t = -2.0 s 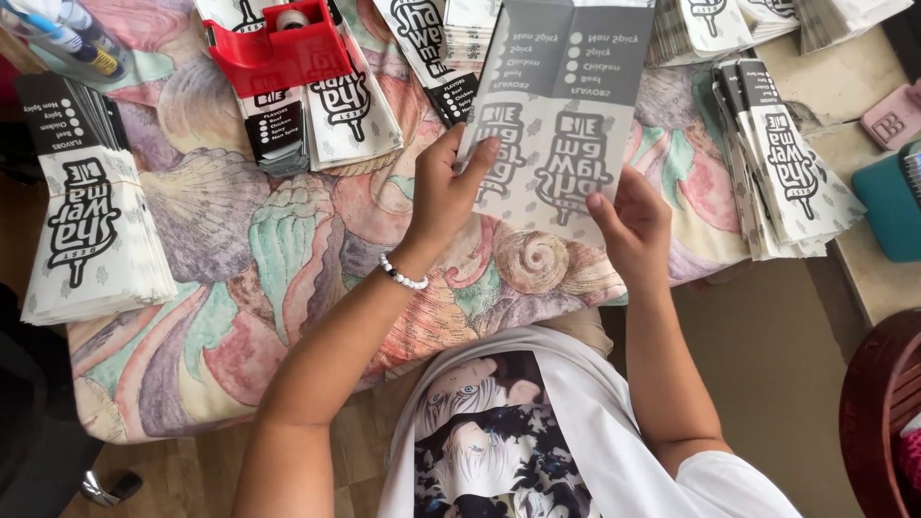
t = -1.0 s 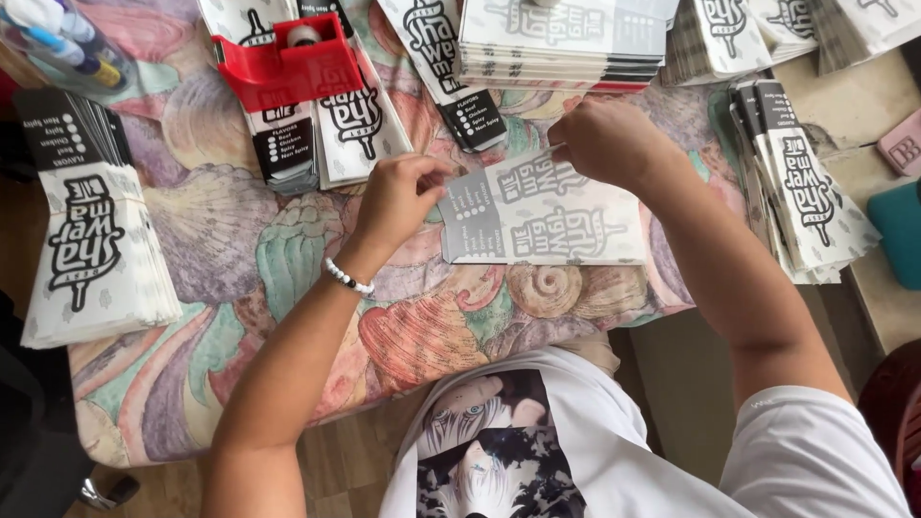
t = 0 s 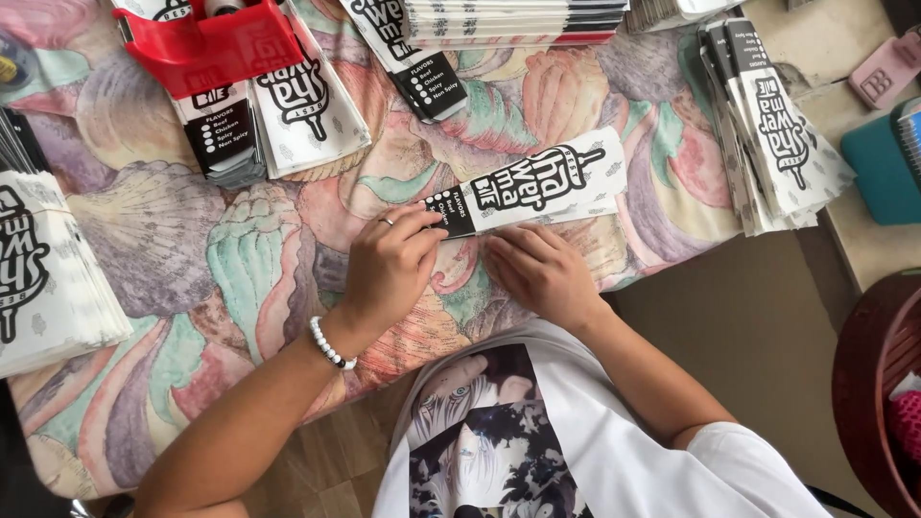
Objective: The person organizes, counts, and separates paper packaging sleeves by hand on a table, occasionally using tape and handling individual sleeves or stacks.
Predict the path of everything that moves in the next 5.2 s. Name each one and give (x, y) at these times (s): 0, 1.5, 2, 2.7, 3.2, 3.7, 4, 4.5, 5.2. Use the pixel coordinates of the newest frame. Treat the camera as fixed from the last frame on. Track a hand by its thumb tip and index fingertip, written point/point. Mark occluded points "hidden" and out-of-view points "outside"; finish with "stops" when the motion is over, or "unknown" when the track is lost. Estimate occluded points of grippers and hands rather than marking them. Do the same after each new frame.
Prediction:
left hand: (432, 239)/(444, 236) (430, 244)/(440, 237) (432, 238)/(437, 240) (425, 238)/(437, 239) (423, 245)/(442, 237) (419, 245)/(447, 238) (422, 243)/(443, 239) (418, 246)/(443, 230) (418, 247)/(455, 220)
right hand: (491, 253)/(484, 242) (557, 227)/(553, 223) (580, 227)/(574, 220) (557, 220)/(546, 216) (568, 219)/(558, 217) (571, 221)/(559, 218) (584, 217)/(570, 216) (583, 215)/(573, 210) (577, 137)/(560, 149)

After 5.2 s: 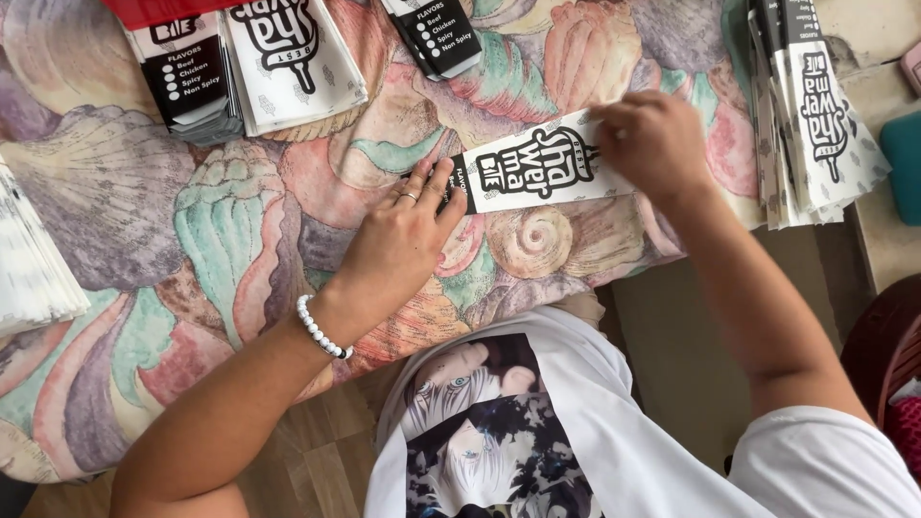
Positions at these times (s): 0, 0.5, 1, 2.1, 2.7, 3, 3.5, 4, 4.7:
printed shawarma paper sleeve: (521, 165) (522, 159) (524, 161) (525, 161) (521, 157) (521, 163) (500, 168) (516, 169) (526, 146)
left hand: (418, 223)/(461, 194) (439, 243)/(482, 203) (434, 232)/(469, 211) (406, 222)/(471, 200) (424, 224)/(464, 206) (420, 229)/(462, 217) (433, 192)/(422, 167) (477, 175)/(458, 170) (453, 140)/(457, 139)
right hand: (603, 106)/(581, 118) (532, 221)/(518, 217) (602, 214)/(604, 206) (642, 156)/(628, 133) (606, 197)/(596, 195) (465, 196)/(462, 161) (522, 154)/(512, 136) (507, 164)/(527, 114) (629, 172)/(670, 107)

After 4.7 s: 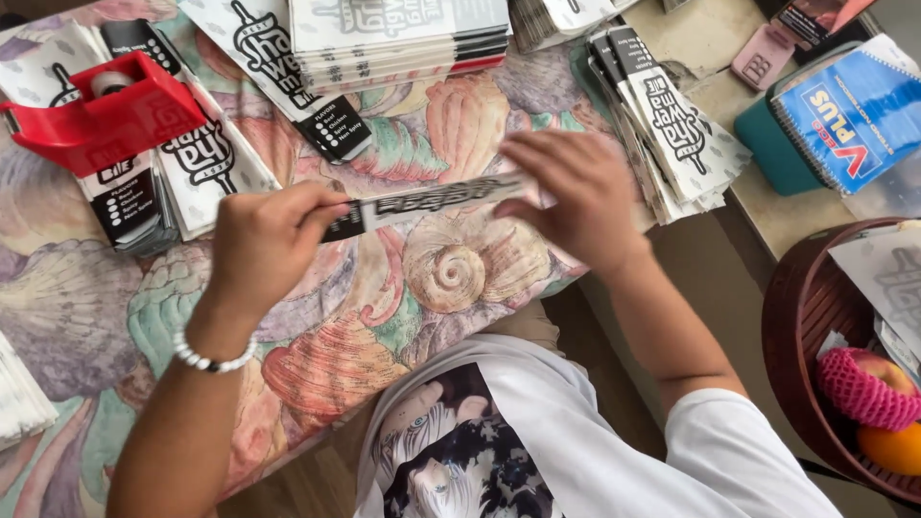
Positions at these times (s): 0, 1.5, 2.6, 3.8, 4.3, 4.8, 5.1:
printed shawarma paper sleeve: (424, 201) (641, 135) stops
printed shawarma paper sleeve: (399, 19) outside stops
left hand: (338, 212)/(340, 211) (316, 62)/(308, 27) (311, 13)/(303, 16) (315, 38)/(283, 5) (308, 60)/(303, 33) (307, 36)/(299, 33) (309, 28)/(301, 21)
right hand: (486, 208)/(496, 153) (336, 62)/(324, 25) (348, 8)/(354, 9) (346, 8)/(350, 13) (347, 8)/(346, 12) (343, 15)/(351, 21) (338, 36)/(345, 30)

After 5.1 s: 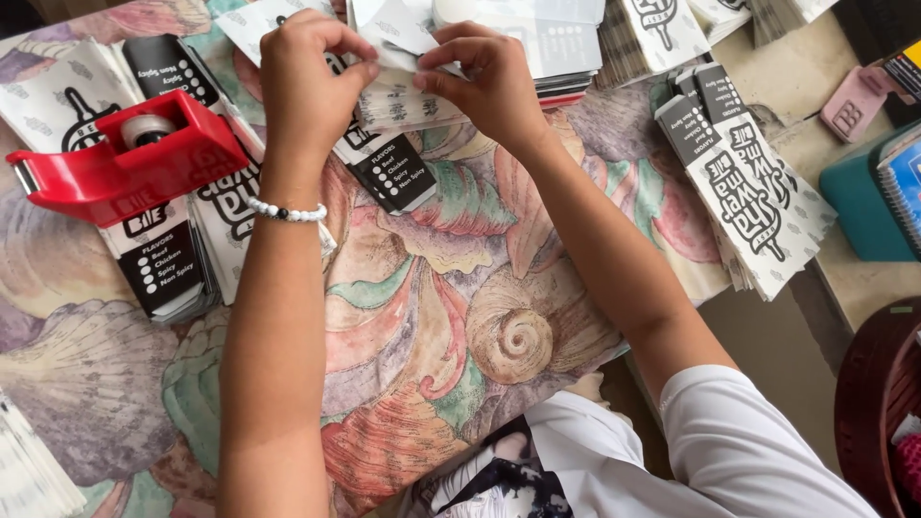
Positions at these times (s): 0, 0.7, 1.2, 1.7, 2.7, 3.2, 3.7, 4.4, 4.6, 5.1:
printed shawarma paper sleeve: (482, 23) (474, 15) outside (477, 45) (448, 219) (473, 242) (476, 242) (464, 265) (458, 269) (518, 376)
small white bottle: (453, 9) (452, 5) (450, 36) (445, 31) (437, 22) stops
left hand: (380, 62)/(374, 57) (385, 62)/(375, 44) outside unknown
right hand: (415, 75)/(422, 66) (439, 9)/outside (425, 52)/(448, 5) (426, 18)/outside (574, 177)/(590, 172) (590, 198)/(597, 184) (559, 222)/(592, 158) (534, 228)/(558, 187) (492, 228)/(498, 214) (499, 286)/(492, 278)

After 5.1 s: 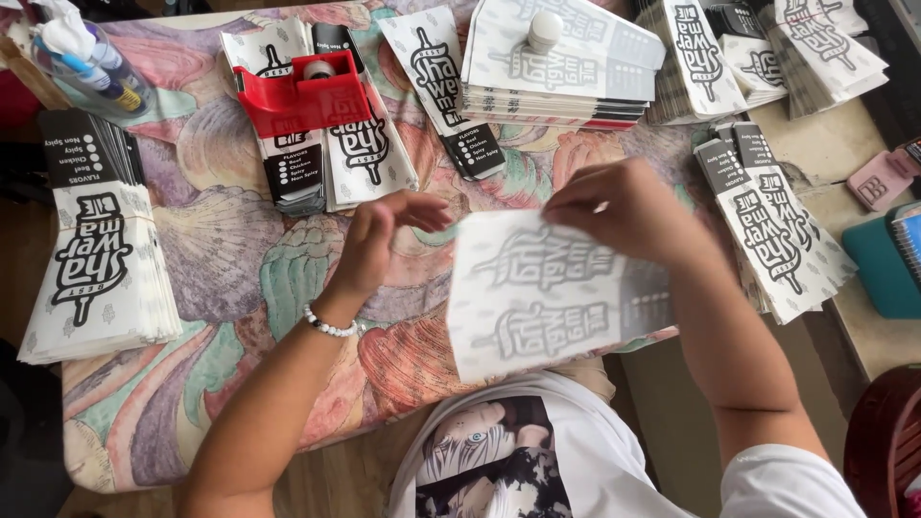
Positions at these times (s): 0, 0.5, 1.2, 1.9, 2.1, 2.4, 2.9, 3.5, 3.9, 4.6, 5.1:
printed shawarma paper sleeve: (554, 292) (511, 305) (511, 303) (502, 268) (503, 269) (506, 262) (509, 265) (508, 269) (503, 272) (502, 270) (516, 298)
left hand: (372, 210)/(448, 210) (446, 227)/(456, 223) (442, 222)/(441, 233) (463, 228)/(458, 227) (461, 218)/(460, 224) (453, 202)/(453, 227) (447, 206)/(458, 214) (453, 207)/(458, 222) (454, 207)/(459, 223) (453, 206)/(457, 224) (459, 216)/(460, 207)
right hand: (554, 213)/(549, 208) (493, 235)/(487, 228) (500, 234)/(498, 230) (514, 199)/(514, 193) (512, 201)/(510, 195) (551, 234)/(548, 198) (561, 217)/(562, 212) (524, 200)/(524, 184) (497, 202)/(497, 198) (497, 202)/(498, 202) (497, 223)/(495, 224)

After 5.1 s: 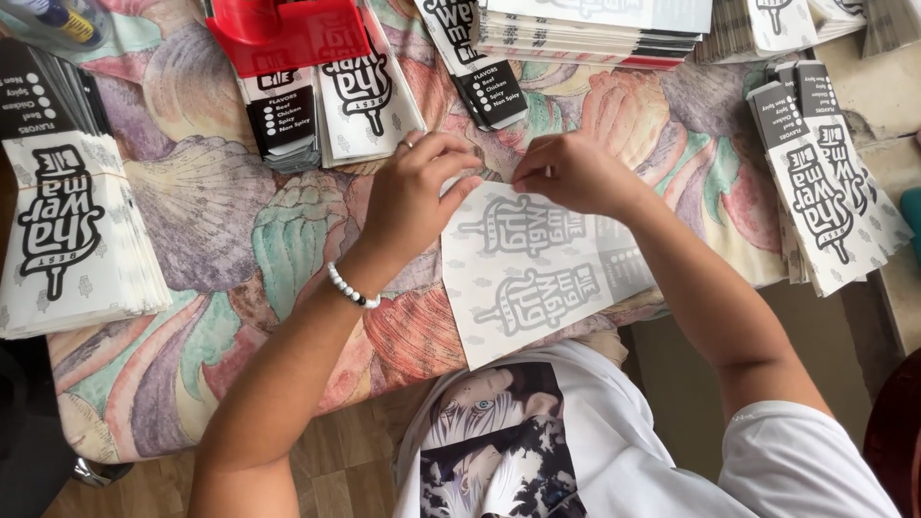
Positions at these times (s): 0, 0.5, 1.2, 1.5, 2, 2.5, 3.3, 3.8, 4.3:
left hand: (478, 175)/(480, 163) (470, 182)/(473, 182) (463, 179)/(464, 180) (459, 177)/(455, 185) (466, 180)/(475, 189) (470, 179)/(469, 197) (479, 212)/(498, 180) (475, 221)/(491, 183) (474, 222)/(491, 183)
right hand: (520, 181)/(517, 183) (517, 183)/(512, 181) (520, 184)/(518, 183) (536, 189)/(531, 189) (537, 196)/(523, 196) (530, 199)/(513, 197) (529, 202)/(514, 203) (609, 187)/(594, 204) (628, 196)/(618, 200)

